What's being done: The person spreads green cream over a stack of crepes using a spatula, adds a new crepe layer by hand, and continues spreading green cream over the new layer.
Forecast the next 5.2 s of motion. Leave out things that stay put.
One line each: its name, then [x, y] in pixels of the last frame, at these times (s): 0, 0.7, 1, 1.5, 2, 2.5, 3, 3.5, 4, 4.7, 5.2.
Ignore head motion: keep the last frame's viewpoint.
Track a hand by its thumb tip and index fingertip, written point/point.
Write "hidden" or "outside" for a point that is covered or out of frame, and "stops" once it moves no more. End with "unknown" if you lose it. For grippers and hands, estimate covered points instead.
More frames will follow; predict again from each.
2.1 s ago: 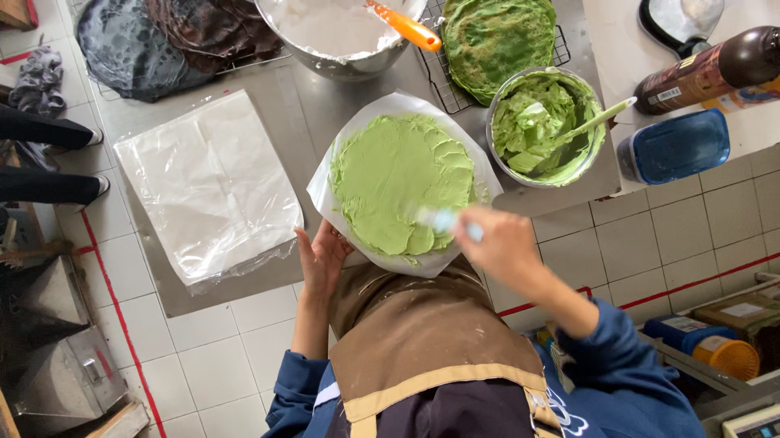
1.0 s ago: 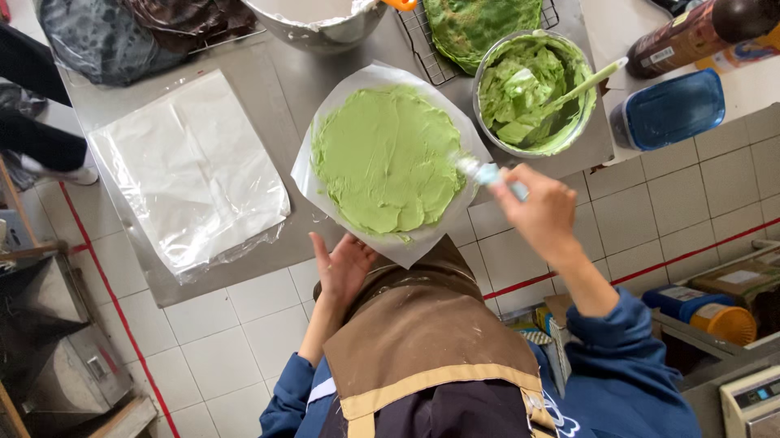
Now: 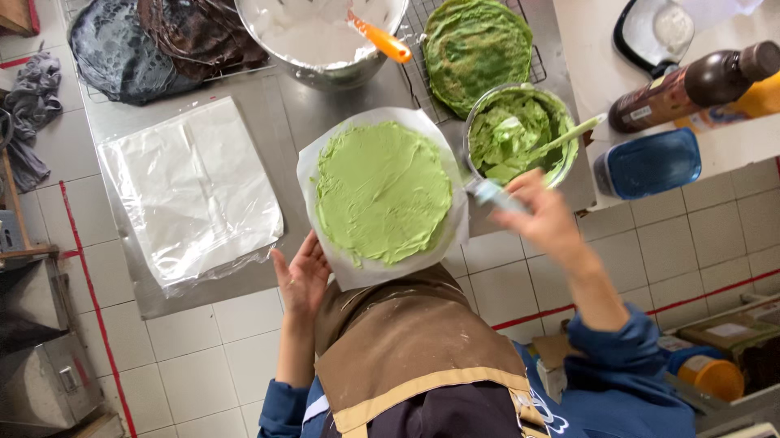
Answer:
offset spatula with light blue handle: [485, 191] outside outside outside stops
thin green crepe: [478, 51] [478, 51] [478, 51] [478, 51] [478, 51] [478, 51] [478, 51] [478, 51] [462, 33] [458, 36] [469, 41]
left hand: [269, 250]/[325, 227] [332, 242]/[314, 227] [330, 262]/[308, 253] [322, 262]/[301, 255] [322, 237]/[302, 230] [318, 235]/[301, 227] [319, 217]/[301, 209] [320, 228]/[301, 221] [350, 158]/[340, 149] [460, 112]/[449, 76] [448, 122]/[442, 90]
right hand: [495, 215]/[503, 199] outside outside [472, 26]/[475, 22] [460, 95]/[461, 80] [519, 64]/[517, 53] [509, 70]/[500, 43] [462, 90]/[455, 74] [461, 66]/[462, 64] [465, 73]/[462, 65] outside

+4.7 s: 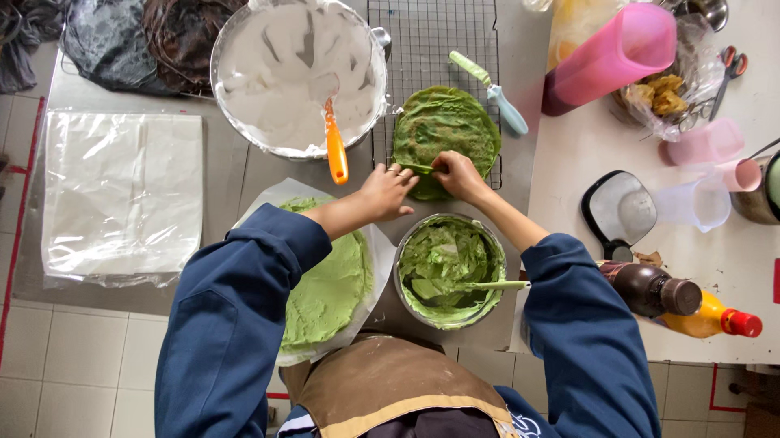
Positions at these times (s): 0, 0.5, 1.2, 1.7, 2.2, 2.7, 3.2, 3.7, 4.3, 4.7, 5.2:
green crepe cake on parchment-lined turntable: [314, 277] [314, 277] [314, 277] [314, 277] [314, 277] [314, 277] [314, 277] [314, 277] [314, 277] [314, 277] [301, 266]
thin green crepe: [446, 136] [451, 148] [499, 218] [263, 394] [196, 367] [220, 320] [252, 299] [278, 287] [296, 273] stops
left hand: [412, 212]/[416, 174] [401, 214]/[409, 181] [466, 256]/[462, 203] [290, 319]/[298, 288] [205, 299]/[211, 289] [189, 267]/[198, 255] [230, 322]/[234, 316] [244, 353]/[256, 345] [263, 357]/[263, 348] [243, 298]/[236, 265] [269, 320]/[256, 275]
right hand: [435, 175]/[436, 166] [497, 109]/[495, 109] [532, 159]/[528, 143] [346, 299]/[329, 284] [315, 298]/[307, 281] [312, 248]/[303, 239] [327, 300]/[317, 294] [335, 334]/[328, 327] [347, 342]/[334, 335] [338, 308]/[344, 271] [329, 316]/[335, 280]

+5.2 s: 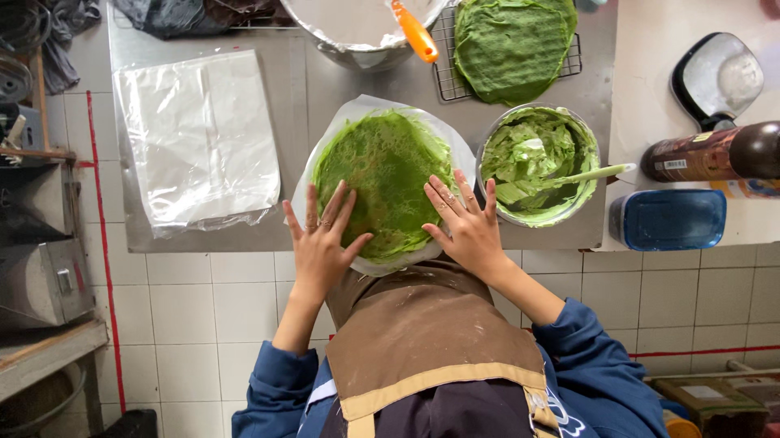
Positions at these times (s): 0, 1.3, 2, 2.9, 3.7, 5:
light green silicone spatula: [575, 178] [588, 176] [545, 220] [460, 178] [576, 209] [576, 209]
left hand: [368, 234]/[349, 191] [508, 217]/[506, 214] [504, 219]/[508, 224] [282, 260]/[296, 247] [297, 239]/[326, 221] [307, 238]/[330, 218]
right hand: [424, 226]/[427, 187] [635, 199]/[629, 192] [573, 231]/[561, 218] [499, 188]/[492, 188] [432, 272]/[418, 233] outside

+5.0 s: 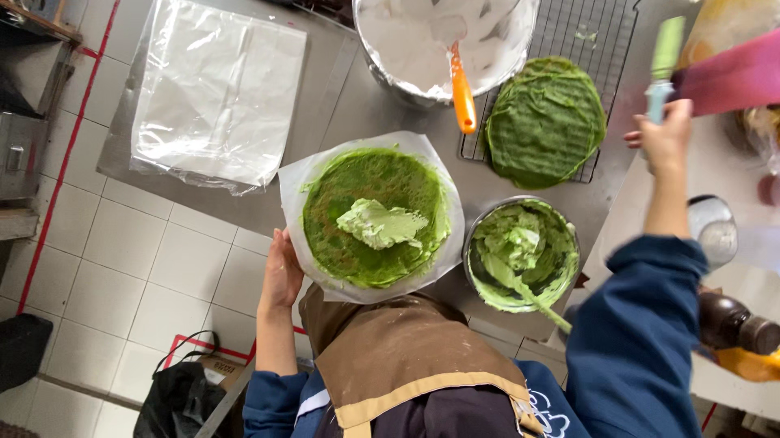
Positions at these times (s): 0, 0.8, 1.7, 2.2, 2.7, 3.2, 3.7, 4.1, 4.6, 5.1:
offset spatula with light blue handle: [659, 88] [355, 273] [301, 297] [317, 280] [329, 260] [336, 243] [291, 249] [336, 226] [269, 270] [285, 241]
left hand: [274, 231]/[306, 218] [253, 217]/[309, 215] [248, 204]/[307, 214] [237, 188]/[303, 202] [235, 187]/[301, 203] [237, 188]/[302, 199] [246, 195]/[305, 203] [237, 191]/[303, 194] [243, 191]/[304, 208] [235, 191]/[302, 210]
right hand: [636, 111]/[662, 101] [412, 264]/[420, 267] [381, 278]/[388, 277] [398, 261]/[406, 265] [396, 257]/[402, 263] [407, 239]/[412, 239] [370, 249]/[382, 252] [395, 226]/[405, 233] [362, 266]/[373, 261] [370, 237]/[382, 232]

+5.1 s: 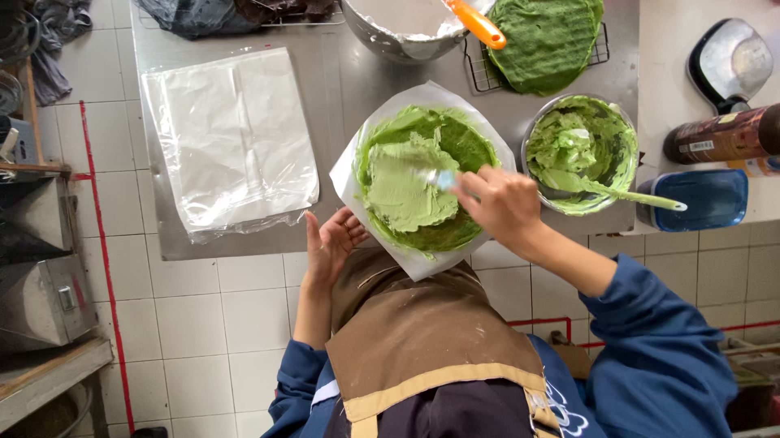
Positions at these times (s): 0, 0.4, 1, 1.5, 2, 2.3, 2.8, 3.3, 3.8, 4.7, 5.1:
offset spatula with light blue handle: [442, 180] [434, 199] [441, 205] [435, 180] [431, 199] [431, 201] [436, 202] [437, 190] [431, 205] [435, 191] [431, 198]
left hand: [304, 213]/[364, 207] [294, 213]/[355, 197] [296, 217]/[357, 205] [303, 218]/[359, 213] [307, 219]/[366, 210] [314, 218]/[372, 214] [309, 213]/[369, 205] [310, 218]/[371, 210] [304, 223]/[362, 212] [314, 220]/[374, 222] [313, 218]/[374, 214]
right hand: [453, 188]/[461, 178] [445, 208]/[453, 208] [457, 195]/[466, 200] [439, 198]/[448, 191] [438, 208]/[447, 201] [441, 212]/[445, 201] [448, 203]/[459, 205] [443, 206]/[451, 197] [442, 204]/[456, 208] [446, 197]/[459, 197] [437, 209]/[444, 201]

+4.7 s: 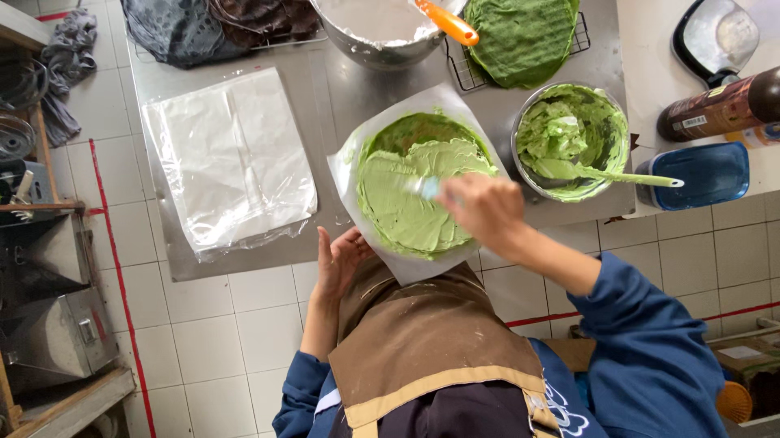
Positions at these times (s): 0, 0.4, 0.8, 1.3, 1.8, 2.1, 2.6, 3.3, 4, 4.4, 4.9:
offset spatula with light blue handle: [429, 187] [426, 195] [438, 168] [451, 206] [433, 195] [430, 181] [430, 192] [425, 187] [445, 165] [424, 195] [427, 181]
left hand: [316, 228]/[374, 225] [314, 226]/[373, 218] [313, 227]/[371, 224] [305, 225]/[361, 216] [309, 225]/[369, 216] [313, 226]/[371, 217] [308, 224]/[368, 214] [317, 227]/[374, 221] stops
right hand: [441, 193]/[454, 191] [433, 205]/[438, 196] [442, 186]/[459, 186] [465, 211]/[474, 214] [443, 205]/[449, 205] [434, 197]/[443, 189] [439, 201]/[449, 195] [431, 196]/[440, 190] [453, 174]/[463, 169] [437, 200]/[453, 198] [433, 195]/[445, 193]

